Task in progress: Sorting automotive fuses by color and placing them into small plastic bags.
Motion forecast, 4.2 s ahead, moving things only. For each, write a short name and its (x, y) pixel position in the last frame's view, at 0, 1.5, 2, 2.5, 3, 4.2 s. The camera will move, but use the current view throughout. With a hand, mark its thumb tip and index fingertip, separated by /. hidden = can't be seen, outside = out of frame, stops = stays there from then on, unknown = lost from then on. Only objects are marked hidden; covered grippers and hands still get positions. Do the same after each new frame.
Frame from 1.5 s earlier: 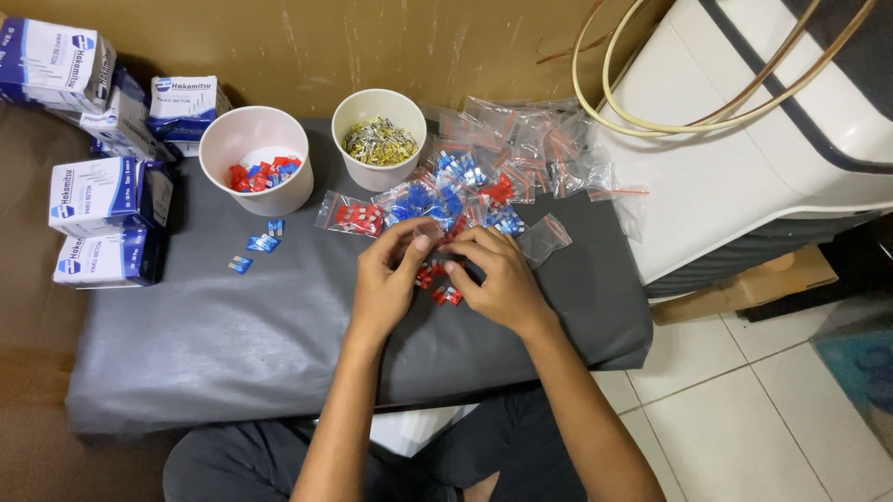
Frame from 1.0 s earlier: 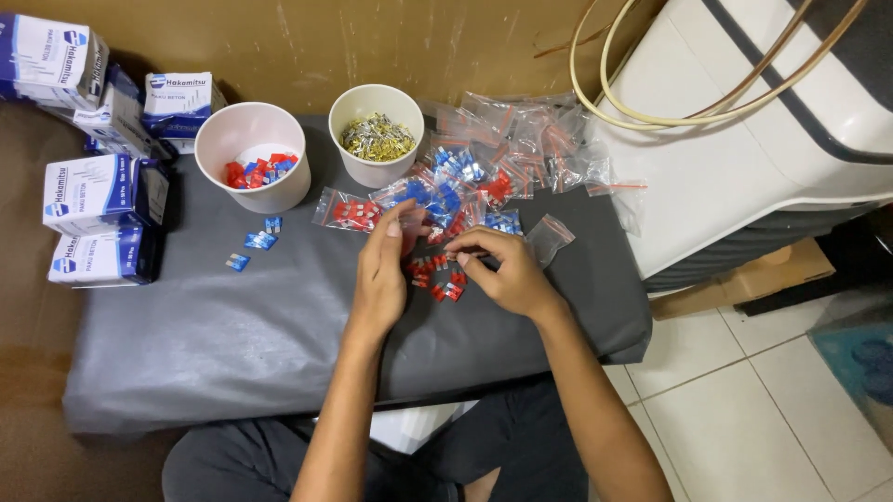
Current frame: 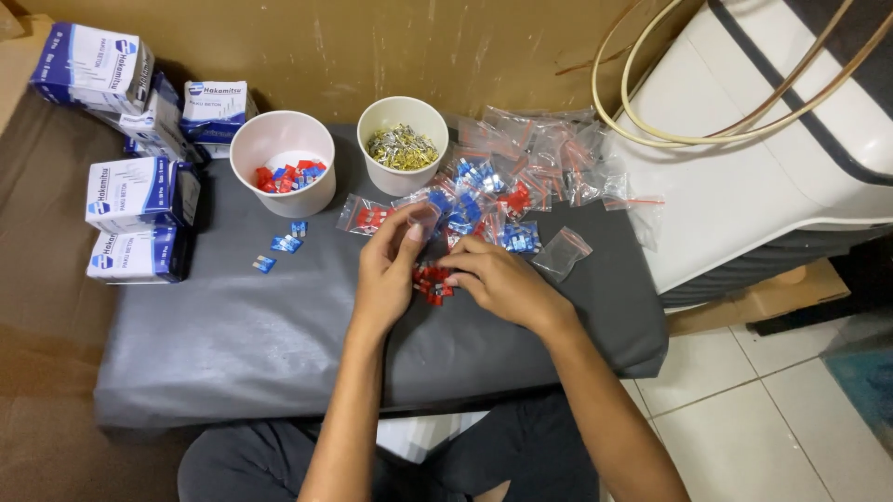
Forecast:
small clear zip bag: (423, 219) (425, 220) (425, 221) (427, 221) (434, 230) (393, 223)
left hand: (416, 225)/(424, 200) (422, 225)/(429, 200) (422, 226)/(428, 201) (422, 230)/(429, 202) (430, 239)/(442, 207) (379, 223)/(378, 200)
right hand: (450, 277)/(437, 268) (451, 280)/(445, 277) (451, 300)/(446, 287) (446, 220)/(448, 219) (454, 222)/(449, 224) (417, 286)/(412, 276)

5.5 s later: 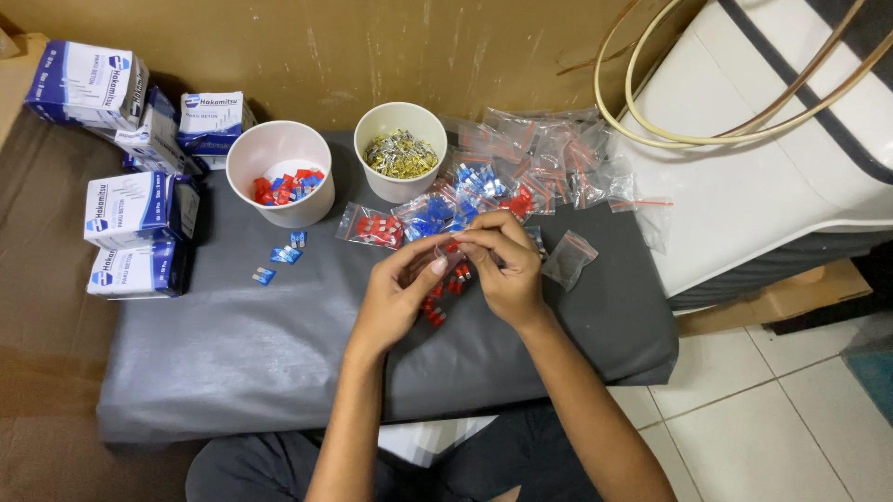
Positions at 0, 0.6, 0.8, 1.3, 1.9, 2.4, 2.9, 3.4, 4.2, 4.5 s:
small clear zip bag: (444, 257) (421, 245) (397, 233) (400, 236) (408, 235) (447, 255) (447, 256) (413, 236) (407, 234) (423, 238)
red blade fuse: (435, 290) (435, 290) (435, 290) (435, 290) (435, 290) (435, 290) (435, 290) (435, 290) (440, 291) (443, 266)
red blade fuse: (427, 304) (427, 304) (427, 304) (428, 301) (450, 252) (462, 240) (452, 243) hidden hidden hidden
left hand: (446, 260)/(451, 230) (412, 239)/(420, 222) (386, 232)/(389, 210) (387, 232)/(394, 212) (399, 235)/(407, 212) (438, 257)/(453, 231) (439, 256)/(455, 232) (404, 236)/(416, 213) (396, 234)/(408, 210) (416, 242)/(430, 219)
right hand: (461, 237)/(455, 236) (486, 229)/(478, 214) (455, 260)/(449, 263) (429, 312)/(422, 294) (457, 243)/(446, 248) (476, 233)/(462, 233) (465, 237)/(451, 235) (463, 251)/(461, 238) (434, 301)/(439, 291) (439, 267)/(444, 260)

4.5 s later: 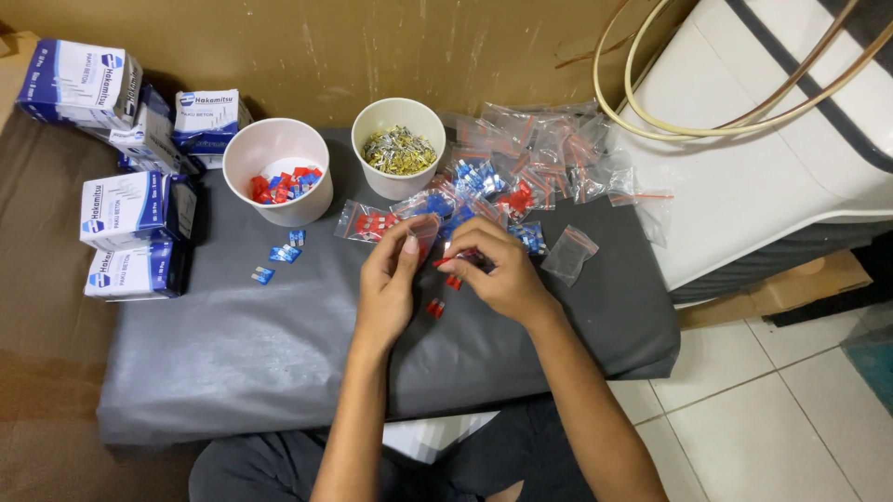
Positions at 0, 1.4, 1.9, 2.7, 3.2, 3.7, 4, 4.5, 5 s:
small clear zip bag: (421, 234) (420, 235) (424, 236) (424, 237) (428, 237) (447, 246) (447, 247) (423, 234) (428, 238)
red blade fuse: (461, 269) (461, 269) (461, 269) (458, 271) (459, 254) (471, 230) (462, 236) hidden hidden
left hand: (414, 239)/(428, 215) (411, 239)/(422, 216) (415, 238)/(427, 218) (417, 239)/(429, 218) (417, 241)/(430, 219) (438, 250)/(449, 228) (442, 254)/(453, 231) (413, 240)/(427, 218) (420, 241)/(432, 219)
right hand: (438, 264)/(442, 257) (474, 255)/(465, 257) (454, 270)/(449, 260) (458, 274)/(446, 265) (451, 258)/(448, 249) (468, 227)/(468, 220) (464, 233)/(463, 222) (454, 268)/(450, 257) (446, 277)/(442, 271)

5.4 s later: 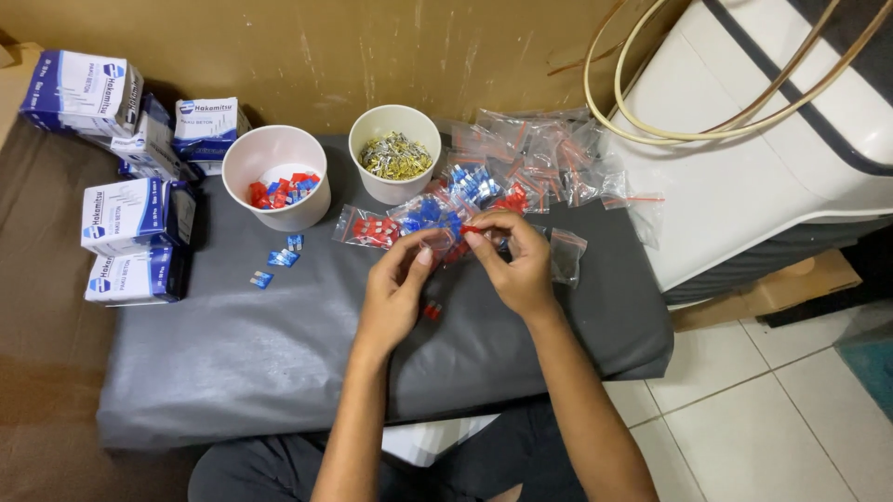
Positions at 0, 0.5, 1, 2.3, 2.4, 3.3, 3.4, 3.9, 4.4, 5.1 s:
small clear zip bag: (440, 247) (443, 253) (443, 253) (407, 240) (408, 241) (447, 261) (446, 260) (443, 256) stops
red blade fuse: (433, 311) (433, 311) (433, 311) (436, 307) (436, 304) (457, 243) (456, 242) hidden hidden hidden
red blade fuse: (470, 230) (454, 239) (455, 240) hidden hidden hidden hidden hidden hidden hidden
left hand: (428, 251)/(440, 228) (435, 257)/(454, 233) (433, 256)/(450, 233) (393, 236)/(402, 216) (393, 236)/(403, 216) (441, 262)/(451, 234) (442, 264)/(451, 236) (425, 253)/(444, 230) (456, 279)/(443, 239) (452, 272)/(440, 243)
right hand: (467, 232)/(472, 226) (461, 235)/(459, 234) (463, 234)/(459, 235) (433, 320)/(432, 304) (430, 315)/(431, 304) (461, 238)/(464, 235) (462, 238)/(463, 235) (453, 246)/(455, 228) (453, 244)/(461, 227) (454, 244)/(462, 231)

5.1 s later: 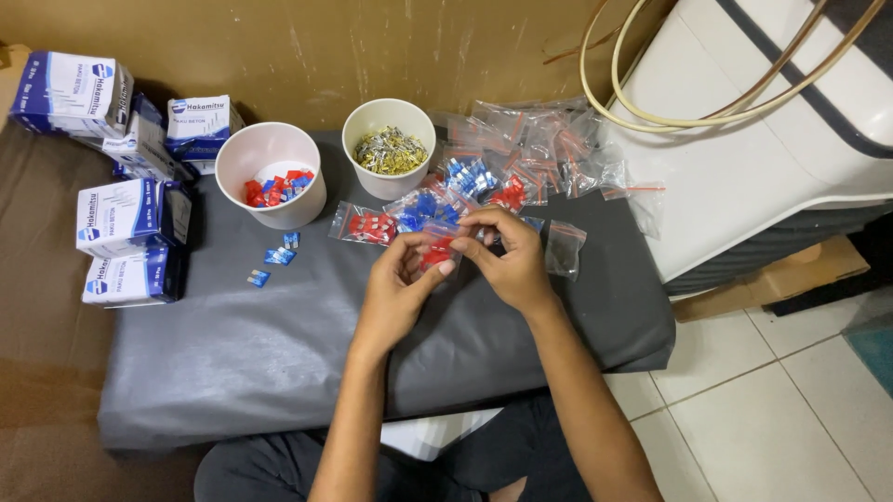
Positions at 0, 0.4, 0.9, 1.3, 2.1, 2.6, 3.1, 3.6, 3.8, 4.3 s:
small clear zip bag: (438, 247) (435, 244) (442, 255) (435, 257) (442, 259) (446, 261) (445, 258) (438, 233) (439, 229) (454, 213)
left hand: (450, 265)/(438, 237) (446, 257)/(438, 235) (424, 242)/(430, 231) (418, 240)/(427, 242) (433, 245)/(433, 248) (436, 245)/(433, 243) (427, 244)/(426, 241) (439, 253)/(415, 214) (432, 255)/(403, 208) (446, 257)/(448, 231)
right hand: (451, 237)/(459, 224) (456, 227)/(455, 236) (454, 229)/(454, 239) (442, 245)/(445, 244) (443, 244)/(447, 245) (448, 239)/(447, 241) (453, 233)/(450, 239) (447, 246)/(457, 197) (448, 242)/(462, 193) (468, 220)/(470, 208)

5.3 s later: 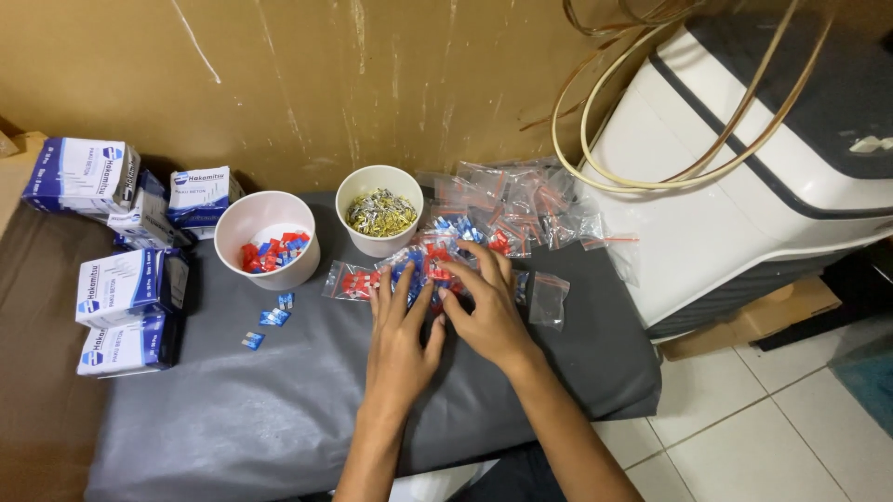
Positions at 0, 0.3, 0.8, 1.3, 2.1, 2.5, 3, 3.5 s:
white paper cup for fuses: (266, 240) (266, 240) (266, 240) (250, 235) (247, 248) (234, 248) stops
bunch of red and blue fuses: (274, 252) (274, 252) (274, 252) (256, 251) (247, 250) (240, 259) (242, 271) (256, 302)
left hand: (441, 321)/(431, 282) (440, 317)/(431, 283) (349, 320)/(347, 304) (243, 280)/(221, 262) (225, 280)/(208, 265) (215, 281)/(186, 266) (220, 285)/(196, 279) (218, 287)/(198, 285)
right hand: (444, 293)/(438, 264) (444, 285)/(441, 264) (386, 304)/(380, 288) (283, 249)/(298, 204) (289, 276)/(290, 215) (288, 266)/(290, 224) (293, 257)/(278, 218) (294, 264)/(278, 225)

